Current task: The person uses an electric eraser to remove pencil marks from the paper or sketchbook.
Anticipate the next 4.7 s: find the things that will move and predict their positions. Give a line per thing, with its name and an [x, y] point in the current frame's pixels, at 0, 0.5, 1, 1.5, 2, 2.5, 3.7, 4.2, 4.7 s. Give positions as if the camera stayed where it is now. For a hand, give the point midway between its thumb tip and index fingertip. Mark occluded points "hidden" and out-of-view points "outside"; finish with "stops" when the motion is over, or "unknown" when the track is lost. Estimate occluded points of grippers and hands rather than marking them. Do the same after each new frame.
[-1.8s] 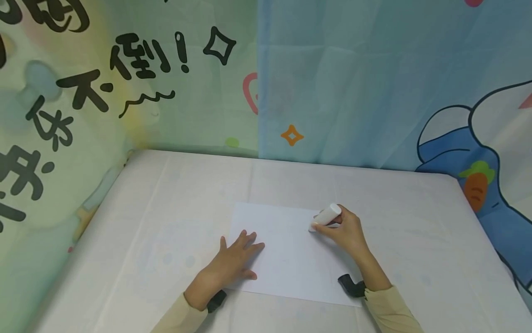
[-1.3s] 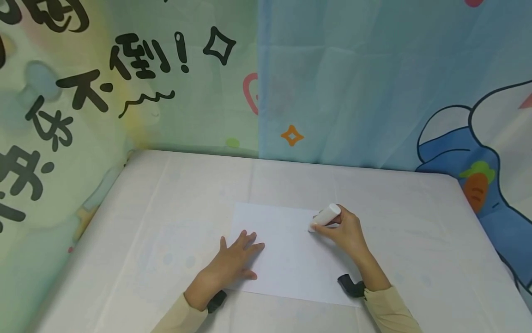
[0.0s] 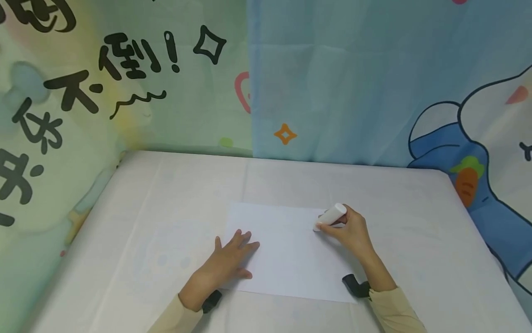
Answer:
white electric eraser: [332, 216] [336, 216] [337, 216] [335, 216] [332, 215] [330, 215] [323, 213] [321, 214] [317, 213]
right hand: [338, 215] [341, 216] [341, 216] [340, 216] [337, 215] [335, 215] [330, 214] [327, 214] [325, 214]

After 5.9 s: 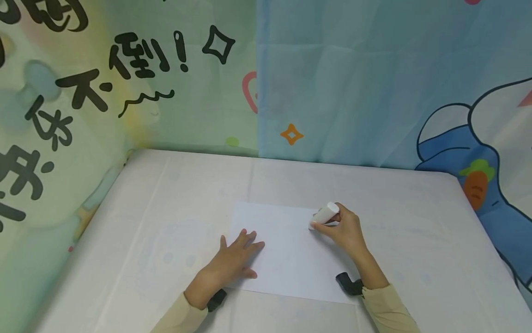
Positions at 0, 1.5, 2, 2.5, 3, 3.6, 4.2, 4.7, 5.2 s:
white electric eraser: [326, 214] [323, 214] [320, 214] [320, 215] [325, 214] [323, 214] [331, 215] [338, 217] [339, 217]
right hand: [332, 214] [331, 215] [329, 215] [328, 215] [332, 215] [332, 215] [339, 215] [345, 217] [346, 218]

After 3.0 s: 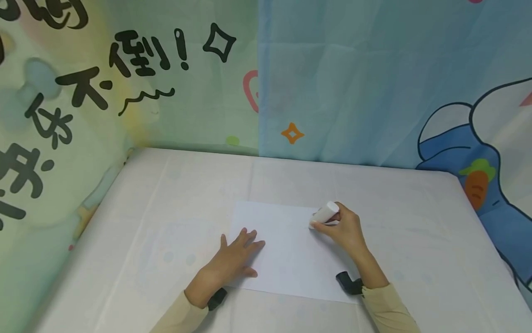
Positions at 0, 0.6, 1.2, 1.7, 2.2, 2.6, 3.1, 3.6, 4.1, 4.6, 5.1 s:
white electric eraser: [326, 213] [324, 213] [332, 214] [338, 216] [340, 216] [339, 216] [338, 216] [333, 215] [329, 214] [324, 213] [318, 214]
right hand: [333, 214] [332, 214] [340, 215] [345, 217] [347, 217] [346, 217] [345, 216] [341, 216] [337, 215] [332, 214] [327, 214]

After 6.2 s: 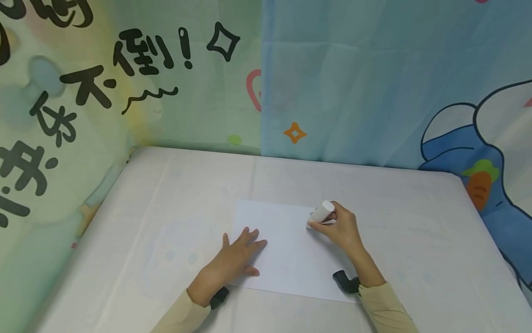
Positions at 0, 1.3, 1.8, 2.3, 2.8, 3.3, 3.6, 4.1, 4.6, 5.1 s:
white electric eraser: [322, 212] [322, 212] [328, 212] [335, 214] [340, 215] [337, 215] [332, 214] [324, 213] stops
right hand: [330, 214] [330, 213] [336, 213] [342, 214] [347, 216] [344, 216] [340, 215] [332, 214] stops

